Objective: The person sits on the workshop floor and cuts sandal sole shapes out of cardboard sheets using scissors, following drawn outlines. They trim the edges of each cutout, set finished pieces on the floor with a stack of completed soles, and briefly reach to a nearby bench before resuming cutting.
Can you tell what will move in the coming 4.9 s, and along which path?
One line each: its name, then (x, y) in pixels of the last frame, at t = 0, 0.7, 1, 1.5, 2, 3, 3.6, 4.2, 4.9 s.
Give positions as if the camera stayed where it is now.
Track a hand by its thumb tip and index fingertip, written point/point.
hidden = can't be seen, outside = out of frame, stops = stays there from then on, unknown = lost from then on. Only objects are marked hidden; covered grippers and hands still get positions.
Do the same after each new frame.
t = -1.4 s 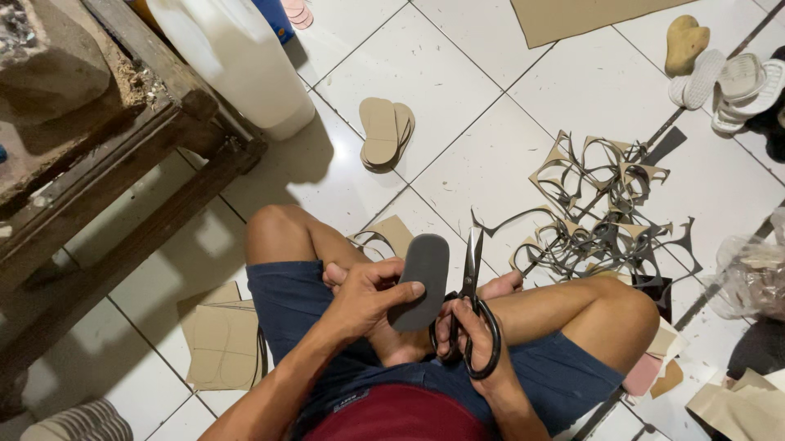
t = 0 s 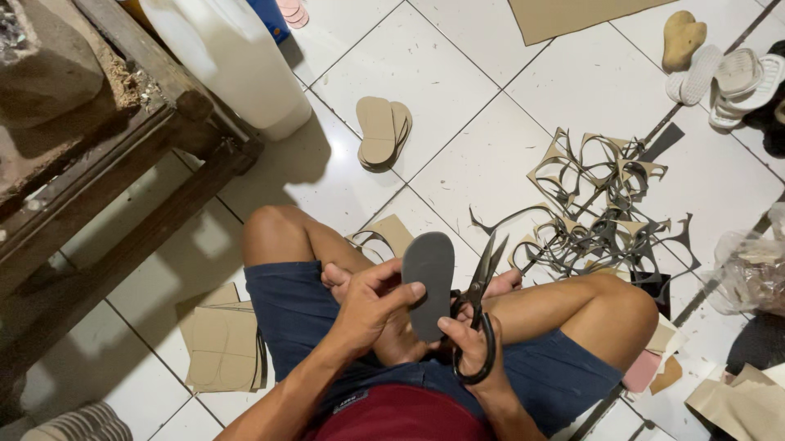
black scissors: (476, 300) (468, 304) (458, 315) (457, 317) (463, 318) (462, 288) (488, 291) (481, 303) (471, 321)
tan and grey sole cutout: (428, 284) (409, 271) (386, 275) (384, 273) (399, 317) (377, 130) stops
tan and grey cardboard sole piece with drawn outline: (390, 236) (390, 236) (390, 236) (390, 236) (390, 236) (399, 248) (433, 299) (423, 294) (433, 321)
left hand: (421, 286)/(430, 271) (401, 291)/(415, 249) (401, 289)/(425, 270) (415, 297)/(426, 271) (406, 292)/(416, 296) (382, 225)/(372, 216) (392, 249)/(402, 246) (418, 274)/(426, 259) (429, 276)/(415, 308)
right hand: (447, 318)/(442, 309) (459, 321)/(448, 317) (447, 356)/(437, 313) (439, 349)/(442, 327) (448, 352)/(448, 322) (451, 309)/(455, 311) (476, 318)/(462, 304) (455, 325)/(456, 326) (446, 326)/(441, 298)

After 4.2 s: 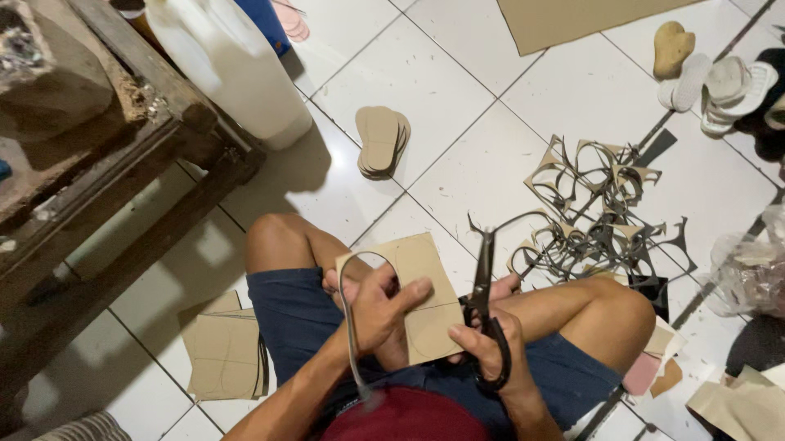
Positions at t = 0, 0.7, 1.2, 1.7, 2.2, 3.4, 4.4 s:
black scissors: (481, 306) (471, 324) (466, 332) (463, 336) (459, 331) (456, 337) (458, 322)
tan and grey cardboard sole piece with drawn outline: (423, 298) (434, 321) (431, 317) (425, 321) (415, 330) (386, 329) (379, 282)
left hand: (418, 278)/(426, 264) (429, 280)/(416, 312) (428, 282)/(417, 320) (425, 280)/(419, 317) (426, 290)/(404, 329) (425, 300)/(376, 312) (415, 281)/(428, 293)
right hand: (455, 328)/(457, 330) (446, 330)/(441, 302) (445, 334)/(438, 313) (445, 339)/(441, 320) (443, 346)/(435, 326) (443, 365)/(436, 348) (454, 349)/(439, 322)

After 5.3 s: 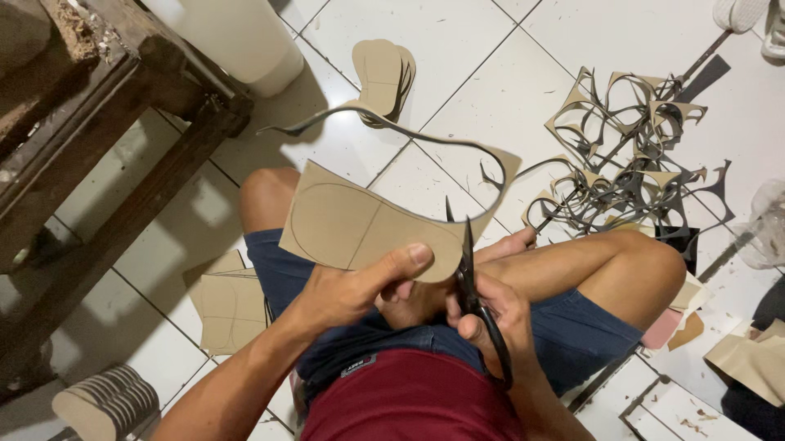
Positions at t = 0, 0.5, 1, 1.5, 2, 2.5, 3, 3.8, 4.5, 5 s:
black scissors: (469, 292) (464, 296) (458, 297) (462, 306) (479, 320) (480, 305) (477, 312) (470, 307) (472, 299) (470, 293)
tan and grey cardboard sole piece with drawn outline: (370, 233) (373, 216) (382, 207) (396, 223) (421, 255) (430, 277) (425, 290) (413, 311) (383, 281) (385, 272)
left hand: (422, 250)/(412, 280) (418, 253)/(408, 269) (396, 218)/(397, 236) (405, 230)/(406, 252) (432, 259)/(434, 294) (425, 254)/(435, 281) (424, 263)/(432, 288) (422, 283)/(437, 290) (391, 205)/(412, 212) (418, 260)/(432, 265)
right hand: (466, 328)/(445, 296) (467, 335)/(445, 296) (449, 334)/(440, 307) (445, 331)/(446, 319) (448, 320)/(448, 307) (462, 306)/(461, 292) (455, 315)/(455, 296) (446, 323)/(446, 303) (451, 326)/(446, 306) (462, 328)/(443, 290)

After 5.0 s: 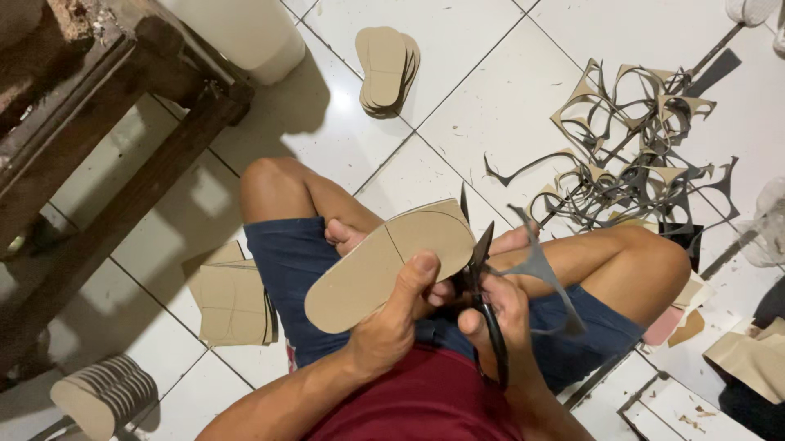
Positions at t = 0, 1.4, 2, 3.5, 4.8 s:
black scissors: (476, 288) (470, 308) (471, 311) (522, 264) (505, 266)
tan and grey cardboard sole piece with drawn outline: (390, 266) (376, 243) (381, 241) (456, 240) (408, 238)
long curved cardboard offcut: hidden (444, 219) (444, 221) (467, 169) (467, 169)
left hand: (424, 255)/(438, 260) (417, 260)/(422, 270) (408, 266)/(407, 271) (442, 260)/(453, 243) (387, 245)/(431, 225)
right hand: (468, 324)/(447, 285) (464, 339)/(452, 318) (465, 349)/(456, 323) (480, 282)/(480, 272) (488, 285)/(480, 277)

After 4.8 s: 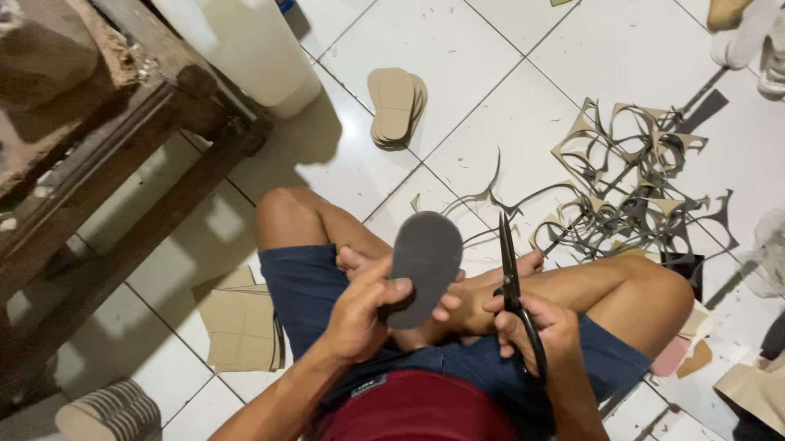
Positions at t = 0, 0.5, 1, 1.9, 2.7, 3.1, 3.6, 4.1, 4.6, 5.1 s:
black scissors: (513, 294) (504, 295) (482, 290) (519, 315) (534, 310) (527, 270) (522, 266) (580, 260) (608, 300) (458, 264)
tan and grey cardboard sole piece with drawn outline: (423, 267) (431, 285) (462, 290) (412, 327) (399, 317) (384, 142) (392, 108) stops
long curved cardboard offcut: (472, 196) (472, 196) (472, 196) (472, 196) (472, 196) (472, 196) (472, 196) (529, 193) hidden hidden
left hand: (404, 273)/(444, 255) (425, 295)/(450, 295) (445, 271)/(447, 239) (440, 296)/(448, 292) (421, 275)/(426, 269) (374, 155)/(381, 160) (453, 208)/(442, 184) (519, 222)/(510, 217) (674, 271)/(682, 193) (326, 276)/(319, 256)
right hand: (498, 313)/(489, 305) (488, 316)/(471, 302) (481, 309)/(457, 319) (489, 363)/(535, 321) (516, 333)/(525, 313) (518, 274)/(507, 289) (514, 271)/(504, 279) (581, 258)/(549, 270) (616, 266)/(598, 258) (359, 242)/(347, 264)

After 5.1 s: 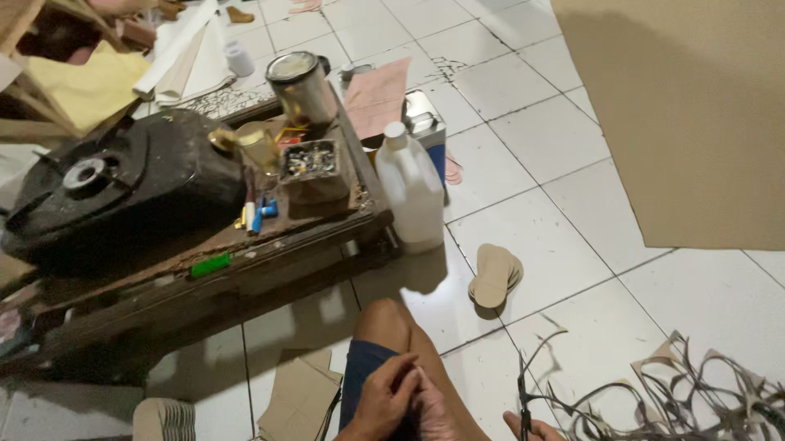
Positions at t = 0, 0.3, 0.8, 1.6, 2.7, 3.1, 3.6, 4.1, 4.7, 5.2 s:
black scissors: (525, 410) (486, 397) (501, 414) outside (675, 433) (605, 422) (668, 406) outside outside outside
square cardboard sheet with two sole outlines: (298, 399) (298, 399) (301, 398) (487, 382) (448, 365) (456, 371) (455, 356) (498, 299) (515, 330) (527, 342)
tangled bunch of cardboard scraps: (681, 398) (681, 398) (681, 398) (681, 398) (719, 422) (729, 429) outside (711, 416) stops
left hand: (417, 372)/(416, 355) (326, 364)/(314, 340) (325, 383)/(289, 347) (508, 402)/(495, 342) (469, 384)/(468, 380) (479, 386)/(479, 393) (493, 386)/(488, 384) (533, 344)/(531, 355) (526, 369)/(531, 380) (534, 378)/(534, 394)
right hand: (450, 357)/(433, 371) (394, 344)/(370, 346) (382, 345)/(346, 344) outside/(507, 429) (674, 379)/(663, 405) (581, 413)/(588, 433) (651, 382)/(651, 401) outside outside/(525, 438) outside

